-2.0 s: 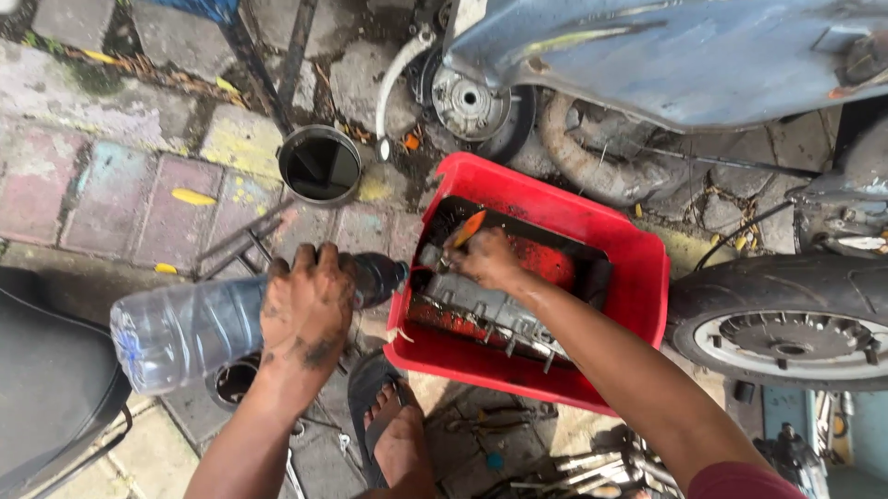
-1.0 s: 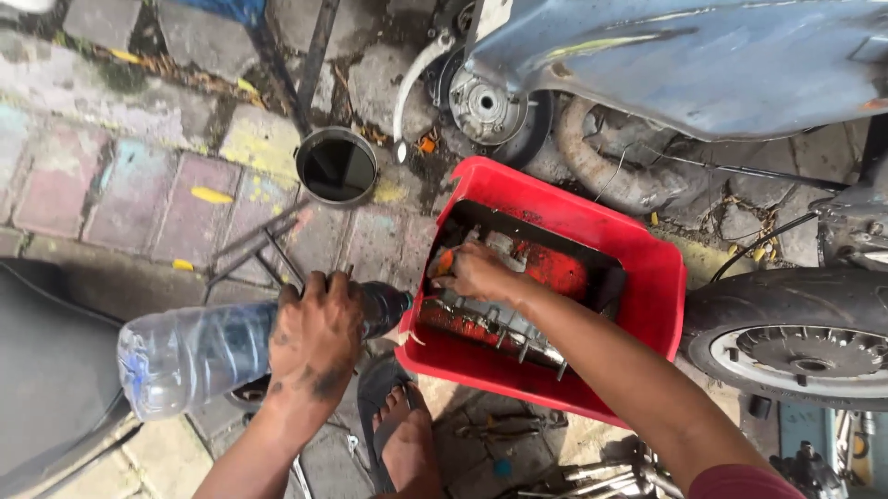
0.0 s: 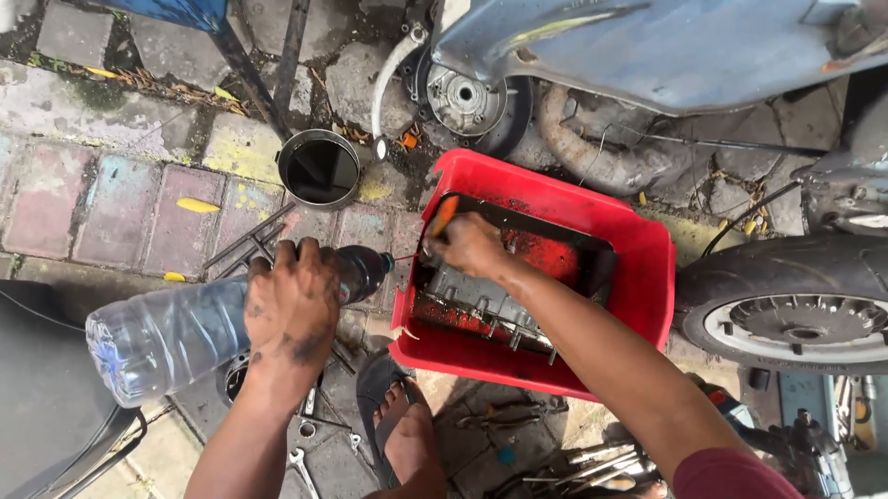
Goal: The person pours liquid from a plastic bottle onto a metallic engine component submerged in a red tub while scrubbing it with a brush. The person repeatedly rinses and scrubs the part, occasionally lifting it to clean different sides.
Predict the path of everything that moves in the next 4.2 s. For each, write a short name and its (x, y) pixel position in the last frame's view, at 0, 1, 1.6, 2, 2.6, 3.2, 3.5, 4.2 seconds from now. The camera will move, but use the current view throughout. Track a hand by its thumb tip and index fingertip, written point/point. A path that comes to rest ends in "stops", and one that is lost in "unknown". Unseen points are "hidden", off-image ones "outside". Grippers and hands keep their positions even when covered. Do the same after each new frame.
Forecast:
clear plastic bottle: (236, 319) (331, 341) (402, 322) (392, 349) (449, 370) (485, 368) (497, 375) (508, 350)
orange-handled brush: (438, 225) (621, 271) (620, 310) (624, 316) (647, 310) (663, 313) (635, 284) (637, 296)
left hand: (317, 279)/(320, 285) (450, 305)/(417, 295) (552, 302)/(505, 275) (547, 323)/(503, 287) (590, 349)/(553, 300) (604, 368)/(580, 313) (609, 377)/(594, 319) (611, 381)/(612, 321)
right hand: (436, 246)/(446, 240) (596, 291)/(591, 282) (605, 334)/(600, 327) (608, 348)/(602, 337) (628, 314)/(623, 304) (653, 304)/(649, 294) (633, 282)/(614, 288) (634, 304)/(619, 314)

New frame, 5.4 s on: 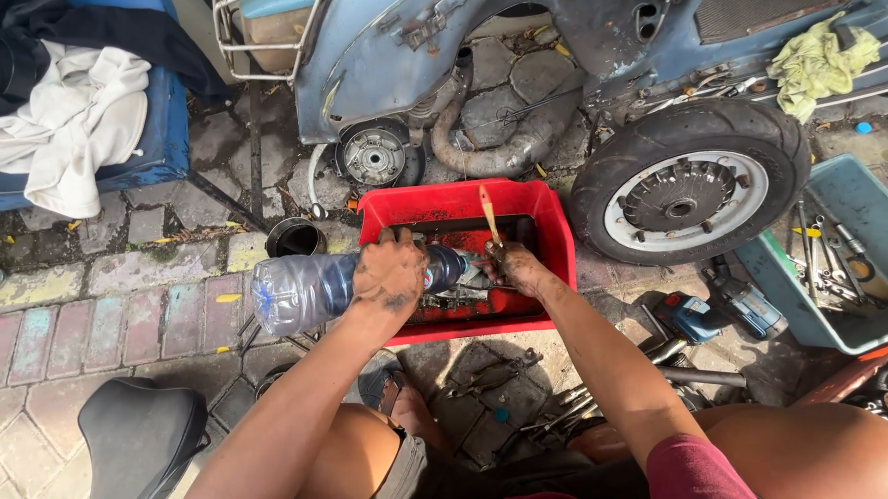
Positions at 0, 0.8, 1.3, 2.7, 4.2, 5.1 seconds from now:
clear plastic bottle: (354, 283) (351, 289) (364, 296) (334, 276) (332, 265) (334, 275)
orange-handled brush: (493, 230) (458, 222) (443, 253) (425, 296) (423, 265) (417, 268)
metal engine casing: (465, 281) (465, 281) (436, 275) (435, 254) (444, 272) (439, 260)
left hand: (426, 298)/(421, 258) (376, 304)/(367, 257) (370, 313)/(359, 274) (340, 300)/(319, 269) (335, 285)/(321, 251) (352, 294)/(339, 266)
right hand: (491, 254)/(488, 258) (460, 241)/(463, 248) (443, 293)/(449, 257) (441, 313)/(452, 281) (453, 257)/(450, 260) (431, 265)/(433, 265)

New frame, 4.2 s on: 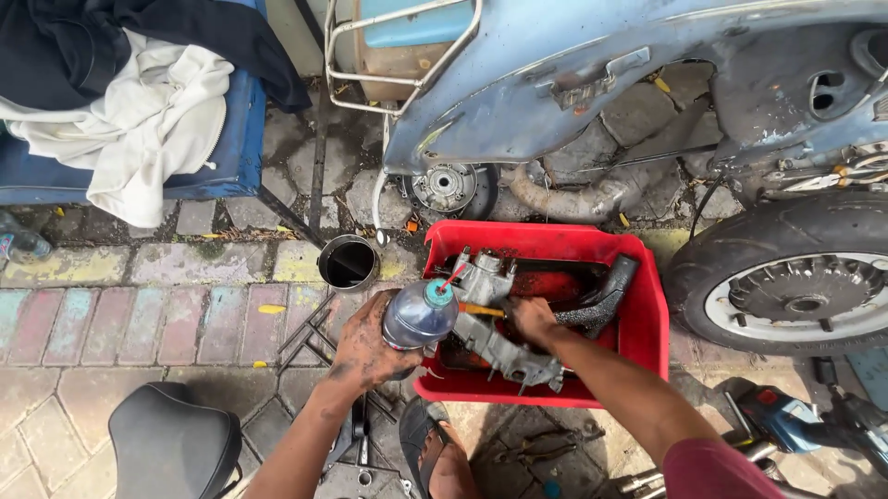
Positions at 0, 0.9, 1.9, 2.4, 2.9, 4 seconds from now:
clear plastic bottle: (412, 326) (405, 327) (361, 418) (343, 398) (335, 392) (333, 380)
orange-handled brush: (488, 310) (479, 311) (574, 314) (513, 307) (501, 308) (486, 286)
metal engine casing: (511, 322) (502, 303) stops
left hand: (414, 352)/(400, 306) (424, 352)/(410, 316) (386, 405)/(375, 365) (381, 358)/(385, 337) (380, 371)/(381, 358) (384, 339)/(365, 354)
right hand: (524, 307)/(519, 309) (496, 310)/(497, 309) (544, 322)/(547, 323) (499, 307)/(495, 306) (486, 308)/(486, 309) (480, 291)/(473, 286)

